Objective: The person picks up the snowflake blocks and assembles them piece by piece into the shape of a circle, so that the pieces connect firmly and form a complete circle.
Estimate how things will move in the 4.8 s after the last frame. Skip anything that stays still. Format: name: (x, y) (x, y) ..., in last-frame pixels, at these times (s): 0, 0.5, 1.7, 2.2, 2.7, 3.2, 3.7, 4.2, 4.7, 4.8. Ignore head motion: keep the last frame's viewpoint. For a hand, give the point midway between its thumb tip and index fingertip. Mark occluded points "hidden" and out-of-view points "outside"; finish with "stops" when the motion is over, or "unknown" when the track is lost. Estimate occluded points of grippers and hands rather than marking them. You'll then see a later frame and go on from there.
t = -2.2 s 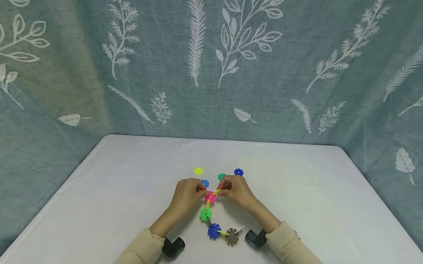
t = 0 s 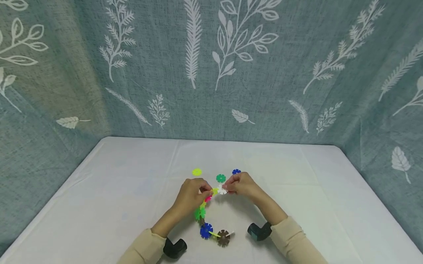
multicolored snowflake block chain: (200, 214) (201, 219) (207, 222) (208, 222) (209, 221) (212, 226) (212, 225) (204, 225) stops
yellow snowflake block: (214, 191) (214, 197) (212, 195) (211, 195) (211, 194) (207, 201) (206, 202) (200, 201) stops
white snowflake block: (222, 189) (220, 192) (217, 189) (217, 189) (216, 188) (210, 194) (212, 195) (205, 195) stops
dark blue snowflake block: (237, 172) (237, 172) (236, 173) (230, 181) (223, 185) (216, 190) (216, 189) (210, 189) stops
right hand: (215, 185) (213, 187) (229, 172) (225, 179) (217, 184) (211, 187) (215, 178) stops

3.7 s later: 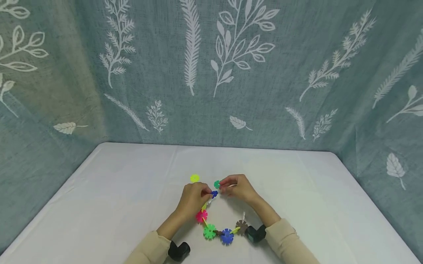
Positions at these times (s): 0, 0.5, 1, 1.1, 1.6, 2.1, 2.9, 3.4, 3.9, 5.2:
multicolored snowflake block chain: (210, 232) (202, 232) (202, 233) (202, 233) (204, 234) (206, 239) (206, 243) (207, 242) (207, 242) (211, 240)
yellow snowflake block: (204, 208) (198, 207) (198, 207) (198, 207) (200, 208) (198, 214) (187, 226) (187, 227) (189, 223) (193, 222)
white snowflake block: (210, 201) (203, 201) (203, 201) (203, 201) (206, 202) (203, 207) (185, 217) (185, 217) (188, 213) (192, 213)
dark blue snowflake block: (214, 194) (208, 194) (208, 194) (208, 194) (211, 194) (208, 200) (189, 207) (189, 208) (194, 205) (195, 204)
teal green snowflake block: (218, 185) (218, 185) (221, 186) (221, 186) (218, 190) (212, 196) (195, 201) (194, 202) (199, 199) (199, 197)
light blue snowflake block: hidden hidden hidden hidden hidden (201, 191) (201, 191) (200, 193) (209, 195) (205, 193)
left hand: (203, 192) (197, 193) (198, 193) (198, 193) (201, 194) (198, 199) (184, 196) (183, 197) (187, 195) (190, 191)
right hand: (213, 184) (211, 182) (214, 183) (214, 183) (212, 187) (206, 192) (198, 184) (193, 191) (204, 191) (199, 190)

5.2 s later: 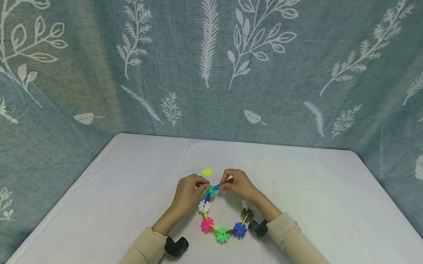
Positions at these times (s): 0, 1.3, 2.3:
multicolored snowflake block chain: (223, 235) (218, 230) (236, 232)
yellow snowflake block: (206, 216) (196, 222) (213, 222)
white snowflake block: (204, 206) (191, 215) (209, 215)
dark blue snowflake block: (208, 198) (193, 207) (211, 205)
teal green snowflake block: (211, 191) (198, 200) (215, 199)
light blue snowflake block: (217, 187) (203, 191) (219, 190)
neon yellow snowflake block: (208, 172) (207, 176) (225, 185)
left hand: (203, 185) (194, 191) (209, 189)
right hand: (211, 185) (202, 174) (218, 180)

